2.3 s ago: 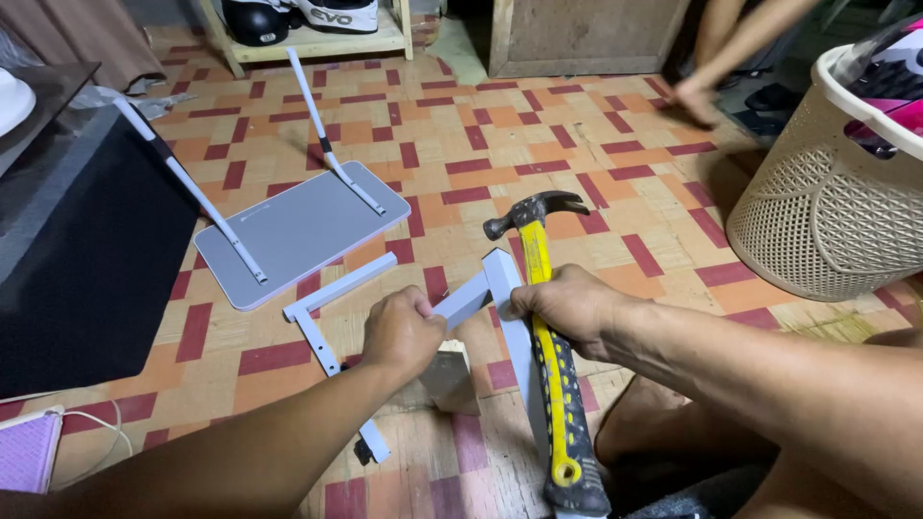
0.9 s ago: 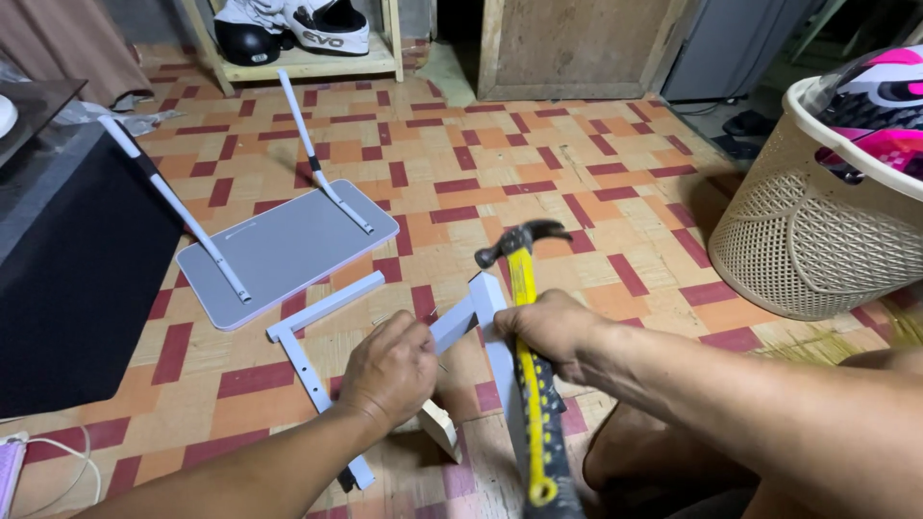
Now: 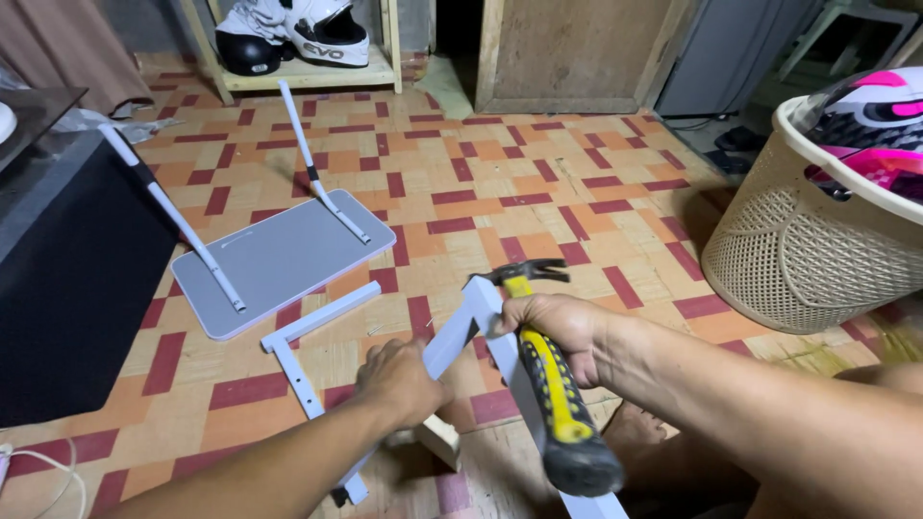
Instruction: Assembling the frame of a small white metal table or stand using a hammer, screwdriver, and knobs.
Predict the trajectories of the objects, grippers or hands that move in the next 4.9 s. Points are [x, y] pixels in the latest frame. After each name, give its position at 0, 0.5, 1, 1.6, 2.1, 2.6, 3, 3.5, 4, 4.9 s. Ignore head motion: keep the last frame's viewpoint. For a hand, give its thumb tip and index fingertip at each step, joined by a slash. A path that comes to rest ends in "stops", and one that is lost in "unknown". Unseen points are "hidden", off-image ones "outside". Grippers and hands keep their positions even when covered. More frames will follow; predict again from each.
yellow and black claw hammer: [548, 368] [596, 392] [580, 460] [574, 468] stops
white L-shaped metal table leg: [447, 343] [456, 340] [440, 332] [469, 327] [571, 258] [507, 293] [430, 318] [448, 329] [428, 383] [461, 361]
wooden block: [438, 440] [438, 440] [438, 440] [438, 440] [431, 477] [439, 436] [427, 449] [424, 445] [440, 434] [441, 424]
left hand: [440, 391]/[422, 349] [436, 368]/[425, 354] [424, 357]/[411, 353] [465, 348]/[431, 333] [462, 470]/[457, 422] [472, 396]/[457, 372] [460, 401]/[455, 376] [446, 396]/[440, 383] [444, 379]/[449, 365] [443, 393]/[429, 377]
right hand: [500, 328]/[490, 335] [533, 369]/[539, 379] [576, 444]/[586, 449] [522, 332]/[528, 342] [678, 259]/[656, 287] [625, 300]/[597, 338] [547, 278]/[535, 338] [573, 298]/[556, 366] [547, 350]/[538, 419] [488, 383]/[472, 340]

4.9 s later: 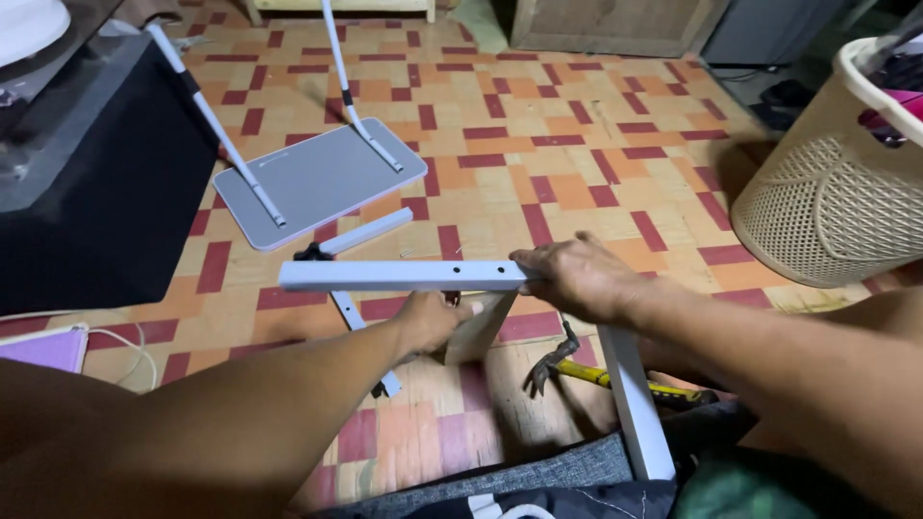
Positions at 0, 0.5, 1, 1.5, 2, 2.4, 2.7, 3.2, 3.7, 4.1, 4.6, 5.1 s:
left hand: [475, 308]/[461, 294] [470, 309]/[465, 291] [443, 351]/[440, 341] [485, 290]/[478, 254] [462, 306]/[456, 292] [459, 305]/[456, 292] [459, 304]/[452, 295] [462, 306]/[463, 289] [494, 306]/[487, 299] [480, 299]/[478, 291] [482, 291]/[466, 297] [481, 294]/[474, 295]
right hand: [526, 295]/[512, 256] [509, 302]/[522, 278] [513, 301]/[522, 281] [513, 302]/[521, 281] [514, 311]/[516, 290] [515, 308]/[522, 291] [520, 308]/[524, 294] [523, 307]/[520, 295] [522, 268]/[513, 256] [572, 293]/[567, 288] [562, 298]/[557, 293] [568, 344]/[562, 337]

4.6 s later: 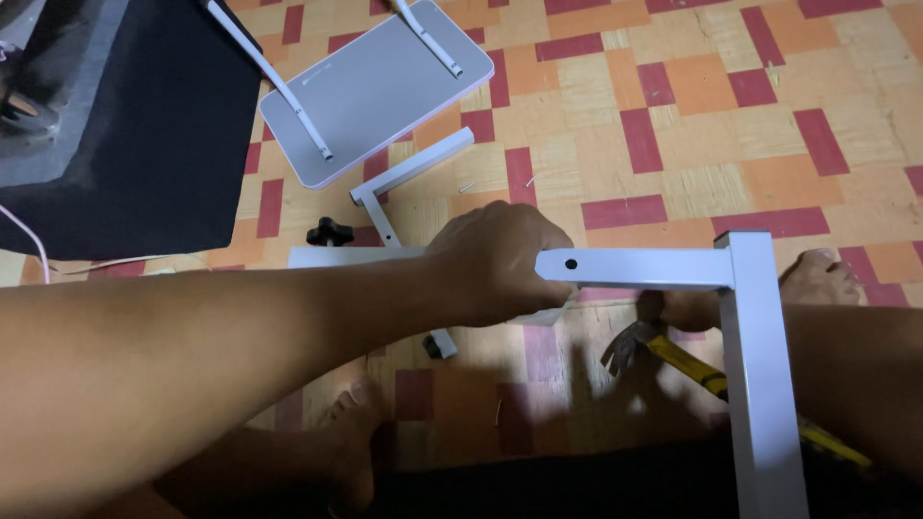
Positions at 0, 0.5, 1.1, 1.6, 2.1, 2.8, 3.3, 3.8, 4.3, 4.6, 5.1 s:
white L-shaped metal table leg: [573, 267] [570, 265] [573, 265] [594, 271] [606, 291] [606, 292] [599, 295] [594, 286] [597, 290] [594, 292] [603, 298]
small black screwdriver: hidden hidden hidden [741, 113] [821, 138] [717, 272] [656, 286] [661, 287] [678, 224] [704, 204] hidden
left hand: [566, 294]/[541, 295] [564, 297]/[553, 291] [566, 287]/[550, 287] [576, 304]/[565, 291] [595, 323]/[582, 304] [595, 325]/[593, 293] [573, 333]/[573, 293] [531, 314]/[533, 294] [582, 327]/[577, 295] [576, 324]/[572, 306] [568, 326]/[573, 308]
right hand: [677, 253]/[670, 244] [678, 316]/[670, 306] [653, 237]/[647, 230] [743, 126]/[744, 125] [787, 134]/[795, 117] [705, 291]/[675, 251] [646, 303]/[635, 269] [666, 302]/[639, 278] [667, 229]/[647, 225] [717, 207]/[686, 192] [661, 339]/[665, 307]

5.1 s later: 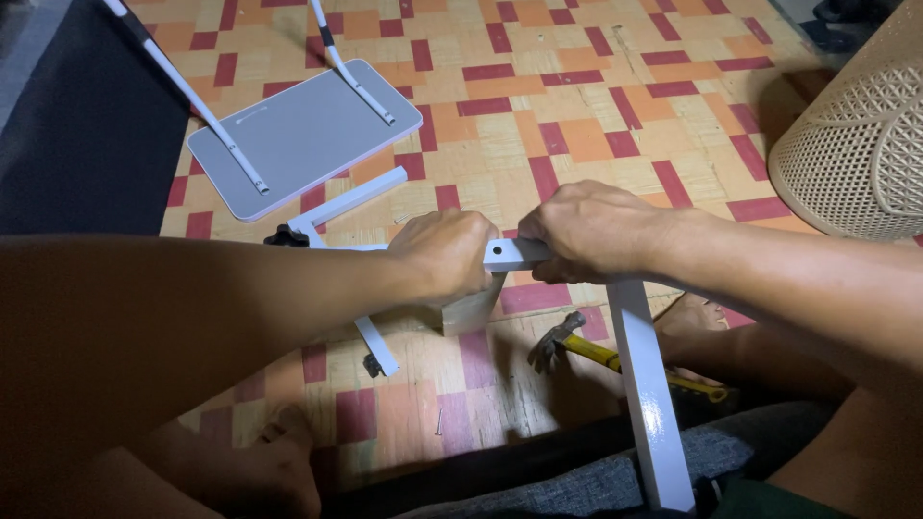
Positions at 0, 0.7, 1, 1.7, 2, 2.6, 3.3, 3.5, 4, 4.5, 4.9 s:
left hand: [476, 277]/[480, 267] [436, 273]/[437, 265] [438, 264]/[446, 262] [464, 284]/[460, 264] [461, 285]/[460, 270] [461, 284]/[452, 270] [460, 282]/[459, 266] [461, 282]/[458, 269] [443, 284]/[442, 263] [437, 280]/[432, 267] [438, 210]/[447, 170]
right hand: [540, 277]/[542, 256] [518, 276]/[525, 257] [519, 278]/[520, 260] [524, 290]/[514, 272] [518, 290]/[515, 271] [511, 292]/[516, 270] [510, 290]/[525, 264] [511, 291]/[521, 262] [513, 285]/[519, 261] stops

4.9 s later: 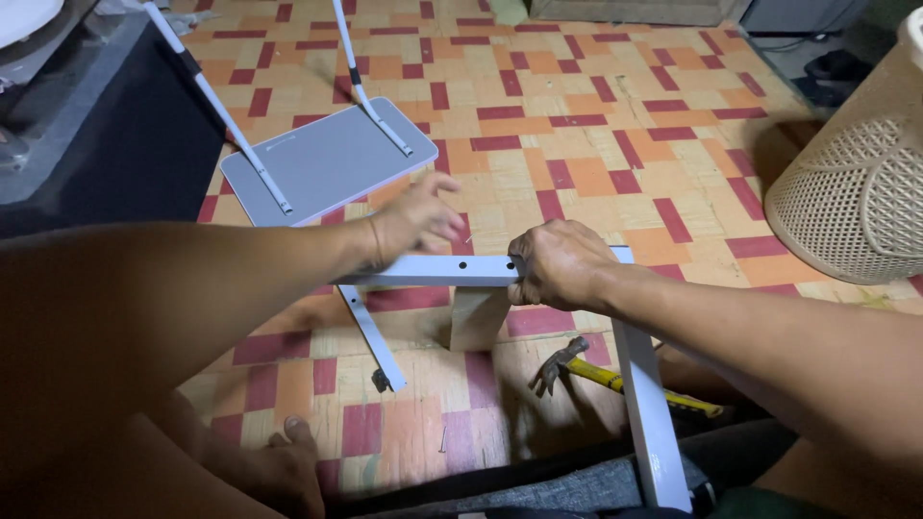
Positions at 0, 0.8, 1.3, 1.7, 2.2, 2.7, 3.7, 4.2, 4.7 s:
left hand: [452, 229]/[462, 195] [457, 288]/[457, 272] [455, 287]/[453, 273] [480, 293]/[480, 270] [486, 296]/[486, 268] [472, 296]/[482, 277] [468, 288]/[472, 279] [470, 290]/[472, 277] [469, 291]/[468, 285]
right hand: [519, 295]/[526, 276] [519, 293]/[528, 272] [518, 293]/[527, 273] [517, 294]/[526, 273] [515, 295]/[523, 276] [517, 298]/[524, 273] [514, 296]/[528, 274] [516, 296]/[528, 270] [676, 116]/[653, 98]

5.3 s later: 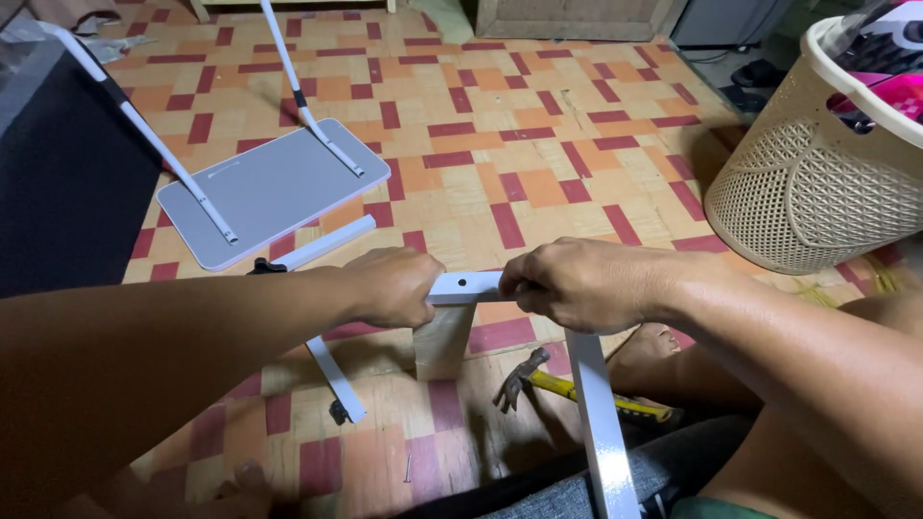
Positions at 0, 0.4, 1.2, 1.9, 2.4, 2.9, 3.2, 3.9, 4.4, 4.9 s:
left hand: [424, 311]/[420, 299] [426, 311]/[425, 299] [427, 312]/[427, 299] [426, 312]/[426, 300] [424, 311]/[428, 299] [404, 313]/[399, 299] [418, 316]/[408, 299] [412, 307]/[405, 295] [416, 307]/[412, 288] [415, 306]/[411, 289]
right hand: [512, 308]/[501, 295] [515, 310]/[501, 295] [514, 309]/[503, 294] [506, 292]/[501, 283] [484, 312]/[475, 288] [480, 309]/[480, 293] [480, 309]/[481, 290] stops

